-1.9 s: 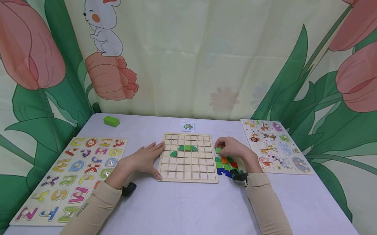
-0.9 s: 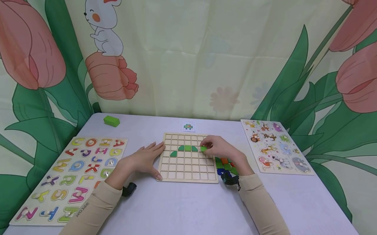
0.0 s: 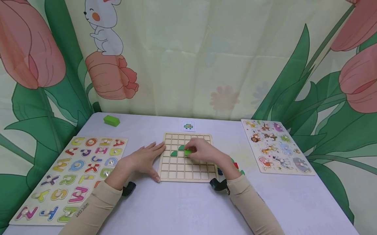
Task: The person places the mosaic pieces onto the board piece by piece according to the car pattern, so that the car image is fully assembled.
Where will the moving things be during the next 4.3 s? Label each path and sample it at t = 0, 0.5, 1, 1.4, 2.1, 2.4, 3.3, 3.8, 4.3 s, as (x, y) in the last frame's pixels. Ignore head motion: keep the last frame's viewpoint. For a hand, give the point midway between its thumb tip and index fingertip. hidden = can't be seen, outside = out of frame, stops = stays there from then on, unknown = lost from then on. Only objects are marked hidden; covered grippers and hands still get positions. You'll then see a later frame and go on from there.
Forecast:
right hand: (188, 154) (182, 156) (183, 155) (182, 155) (183, 154) (185, 154) (210, 155) (219, 162) (220, 167)

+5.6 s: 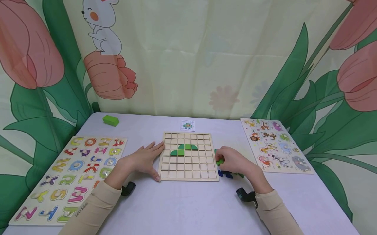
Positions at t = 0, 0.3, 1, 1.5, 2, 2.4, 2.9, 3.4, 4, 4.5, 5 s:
orange square tile: hidden hidden (226, 158) (226, 158) (227, 157) (220, 155) (207, 154) (197, 154) (189, 153) stops
right hand: (221, 165) (220, 165) (227, 160) (227, 161) (227, 160) (221, 158) (206, 157) (196, 157) (189, 155) (188, 154) (195, 154)

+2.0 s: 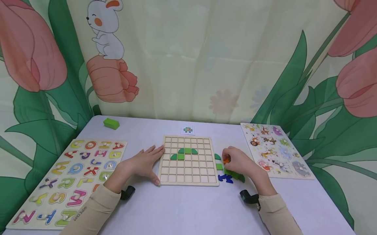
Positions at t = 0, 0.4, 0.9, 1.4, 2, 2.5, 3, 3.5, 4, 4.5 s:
orange square tile: (227, 161) (220, 159) (207, 158) (197, 158) (189, 157) stops
right hand: (227, 164) (221, 162) (206, 161) (196, 161) (189, 159) (188, 158) (195, 158) (208, 158) (221, 162) (234, 167)

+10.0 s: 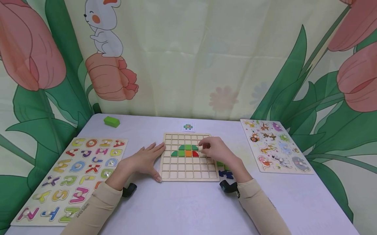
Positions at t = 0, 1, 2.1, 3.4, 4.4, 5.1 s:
dark green quarter-circle tile: hidden (230, 155) (229, 153) (209, 152) (202, 153) (202, 153)
right hand: (202, 150) (229, 152) (229, 156) (210, 152) (204, 154) (204, 153)

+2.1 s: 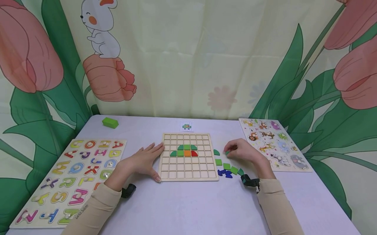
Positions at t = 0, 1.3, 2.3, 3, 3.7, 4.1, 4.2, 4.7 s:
dark green quarter-circle tile: (227, 153) (208, 152) (201, 153) stops
right hand: (228, 155) (208, 151) (202, 153) (203, 152) (215, 150) (217, 153) stops

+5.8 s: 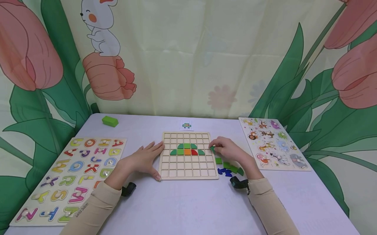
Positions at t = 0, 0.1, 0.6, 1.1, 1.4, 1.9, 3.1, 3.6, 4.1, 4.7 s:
dark green quarter-circle tile: (213, 149) (212, 149) (211, 145) (203, 149) (193, 151) (181, 157) (172, 158) stops
right hand: (214, 149) (213, 149) (212, 147) (203, 150) (195, 152) (181, 156) (173, 159) (175, 160) (176, 160) (188, 155)

